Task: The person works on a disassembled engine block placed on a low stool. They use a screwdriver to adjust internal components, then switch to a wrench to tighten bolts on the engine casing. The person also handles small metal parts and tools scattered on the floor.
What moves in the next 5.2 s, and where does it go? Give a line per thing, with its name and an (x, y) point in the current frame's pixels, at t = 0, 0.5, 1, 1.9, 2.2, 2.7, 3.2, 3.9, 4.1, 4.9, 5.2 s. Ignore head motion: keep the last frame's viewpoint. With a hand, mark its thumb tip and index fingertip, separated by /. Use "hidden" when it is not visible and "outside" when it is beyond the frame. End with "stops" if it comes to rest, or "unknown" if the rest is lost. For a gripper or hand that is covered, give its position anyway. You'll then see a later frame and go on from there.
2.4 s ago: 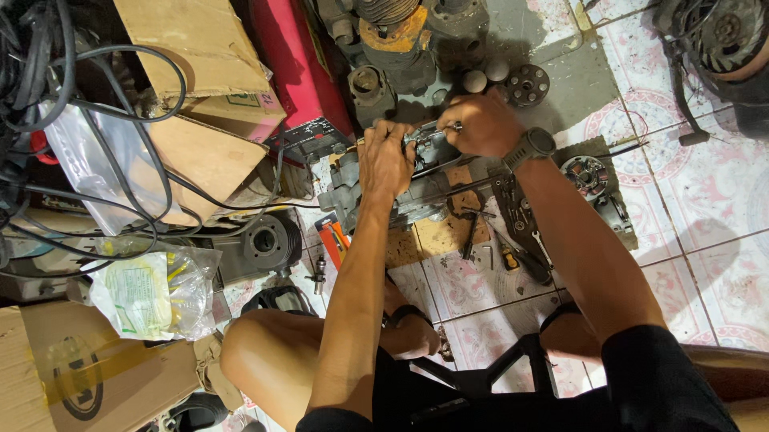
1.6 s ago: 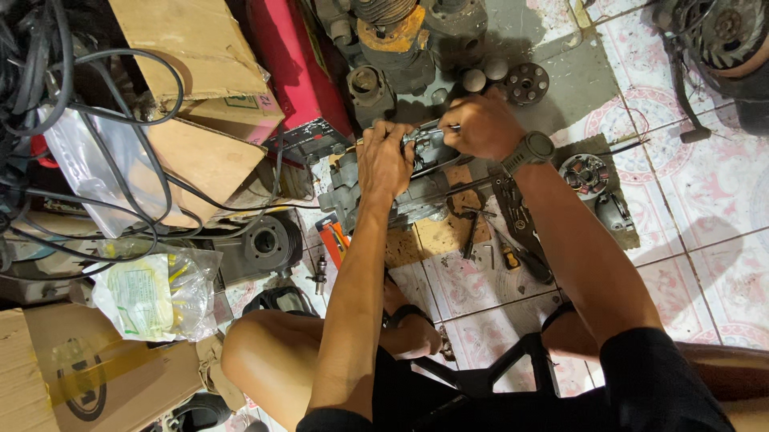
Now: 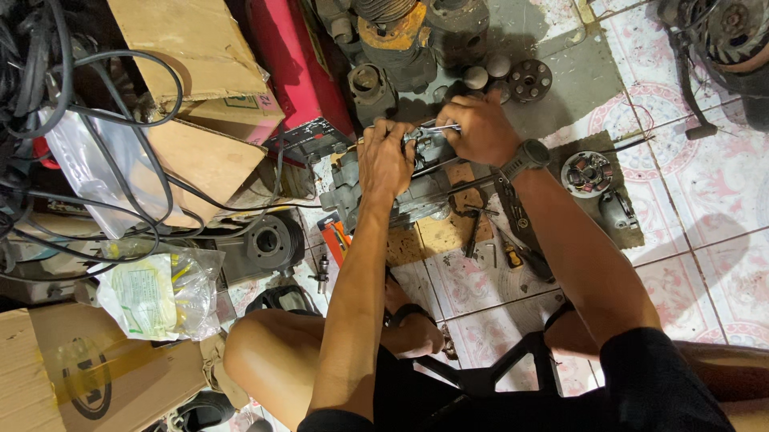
small silver wrench: (440, 128) (434, 132) (442, 114) (439, 111) (442, 114) (439, 113) (438, 113) (440, 113) (438, 115) (443, 110) (458, 108)
right hand: (447, 134)/(446, 128) (446, 135)/(447, 130) (423, 130)/(428, 135) (421, 134)/(418, 130) (424, 134)/(422, 132) (431, 129)/(429, 132) (427, 131)/(423, 132) (420, 128)/(418, 123) (425, 135)/(420, 133) (428, 133)/(425, 124) (434, 129)/(432, 116)

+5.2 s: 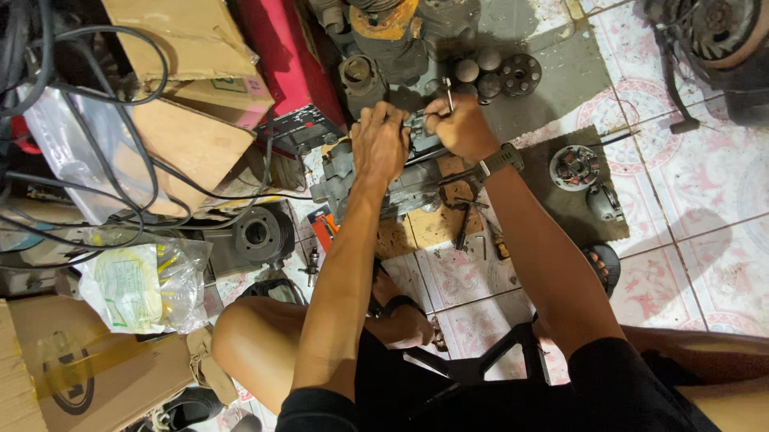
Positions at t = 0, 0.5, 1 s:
small silver wrench: (449, 98) (577, 130) (619, 198)
small round metal engine part: (410, 122) (476, 134) (557, 207)
left hand: (406, 132)/(406, 123) (474, 141)/(482, 124) (547, 213)/(555, 199)
right hand: (426, 119)/(424, 106) (536, 142)/(537, 131) (578, 215)/(582, 209)

